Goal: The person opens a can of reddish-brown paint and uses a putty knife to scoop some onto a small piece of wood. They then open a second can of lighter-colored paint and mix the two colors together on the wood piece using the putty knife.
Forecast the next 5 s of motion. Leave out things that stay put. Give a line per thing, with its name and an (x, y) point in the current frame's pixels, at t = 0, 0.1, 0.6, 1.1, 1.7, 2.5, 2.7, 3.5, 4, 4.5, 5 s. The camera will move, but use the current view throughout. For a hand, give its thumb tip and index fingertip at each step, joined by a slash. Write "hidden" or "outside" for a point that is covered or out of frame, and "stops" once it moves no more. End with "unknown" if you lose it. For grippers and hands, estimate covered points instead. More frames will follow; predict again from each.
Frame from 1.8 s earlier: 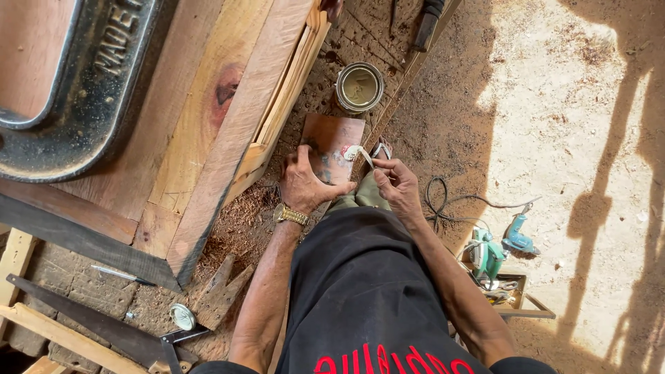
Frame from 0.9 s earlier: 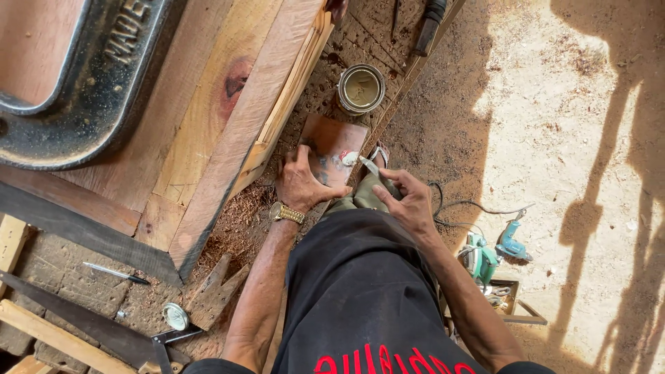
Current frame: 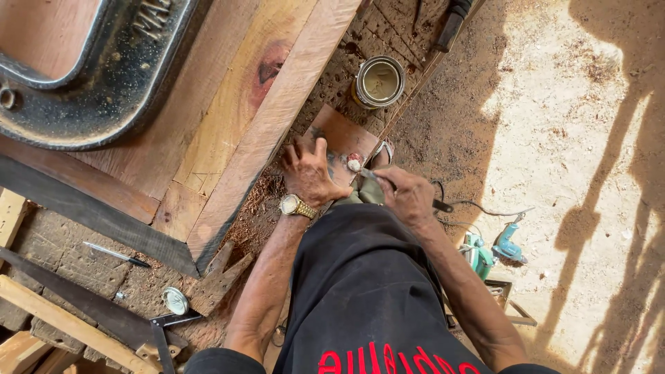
thin metal putty knife: (372, 177) (363, 183) (367, 166) (364, 162) (368, 167) (366, 161) (367, 170) (373, 166) (361, 165) (377, 161) (367, 180)
right hand: (378, 178)/(376, 174) (370, 185)/(367, 179) (383, 179)/(370, 164) (382, 178)/(370, 166) (383, 180)/(371, 168) (379, 181)/(371, 170) (381, 184)/(368, 173) (384, 178)/(376, 166) (376, 178)/(371, 166) (390, 171)/(385, 159) (369, 184)/(368, 174)

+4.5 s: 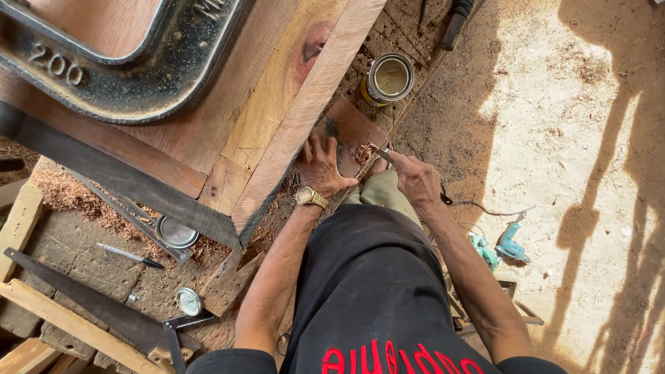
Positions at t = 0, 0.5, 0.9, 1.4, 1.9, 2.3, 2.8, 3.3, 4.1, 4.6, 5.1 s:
thin metal putty knife: (383, 155) (375, 173) (374, 157) (380, 163) (373, 159) (373, 160) (383, 149) (371, 145) (383, 165) (367, 152) (369, 155)
right hand: (396, 164)/(391, 153) (377, 177)/(375, 168) (387, 169)/(379, 158) (393, 173)/(383, 159) (389, 171)/(379, 160) (387, 169)/(381, 161) (394, 154)/(389, 144) (384, 148)/(375, 144) (383, 170)/(379, 161) (385, 163)/(378, 154) (393, 162)/(376, 157)

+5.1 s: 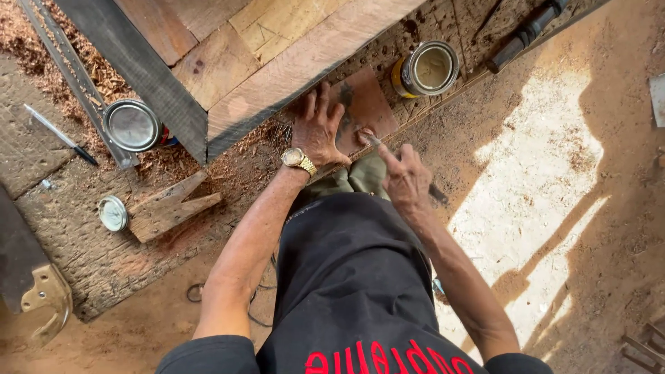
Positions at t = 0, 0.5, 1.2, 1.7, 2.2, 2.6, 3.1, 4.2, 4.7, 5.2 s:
thin metal putty knife: (376, 143) (380, 139) (373, 142) (381, 138) (375, 140) (380, 143) (379, 137) (397, 150) (386, 149) (383, 144)
left hand: (346, 167)/(339, 107) (348, 167)/(339, 107) (348, 168)/(340, 107) (347, 167)/(337, 107) (346, 165)/(337, 105) (346, 166)/(335, 106) (345, 165)/(336, 106) (366, 171)/(340, 124) (351, 170)/(336, 121) (351, 173)/(338, 119)
right hand: (395, 161)/(382, 148) (401, 153)/(385, 143) (394, 155)/(384, 145) (399, 157)/(386, 144) (397, 159)/(383, 146) (398, 152)/(386, 143) (393, 152)/(386, 143) (405, 160)/(407, 151) (393, 155)/(392, 145) (395, 162)/(392, 146)

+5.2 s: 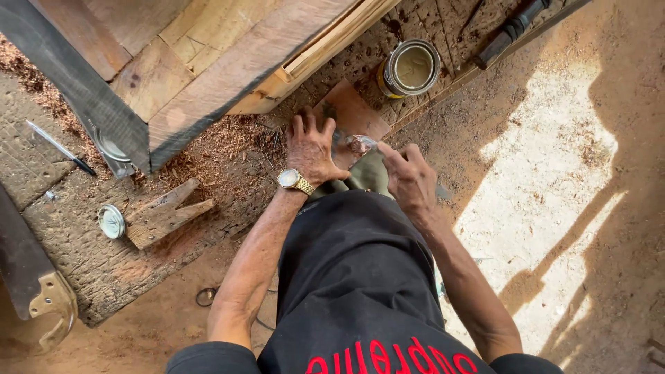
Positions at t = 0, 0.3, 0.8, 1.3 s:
thin metal putty knife: (372, 144) (378, 148) (379, 154) (387, 156)
right hand: (385, 161)/(381, 145) (381, 165)/(384, 149) (387, 174)/(386, 160) (398, 169)/(392, 159)

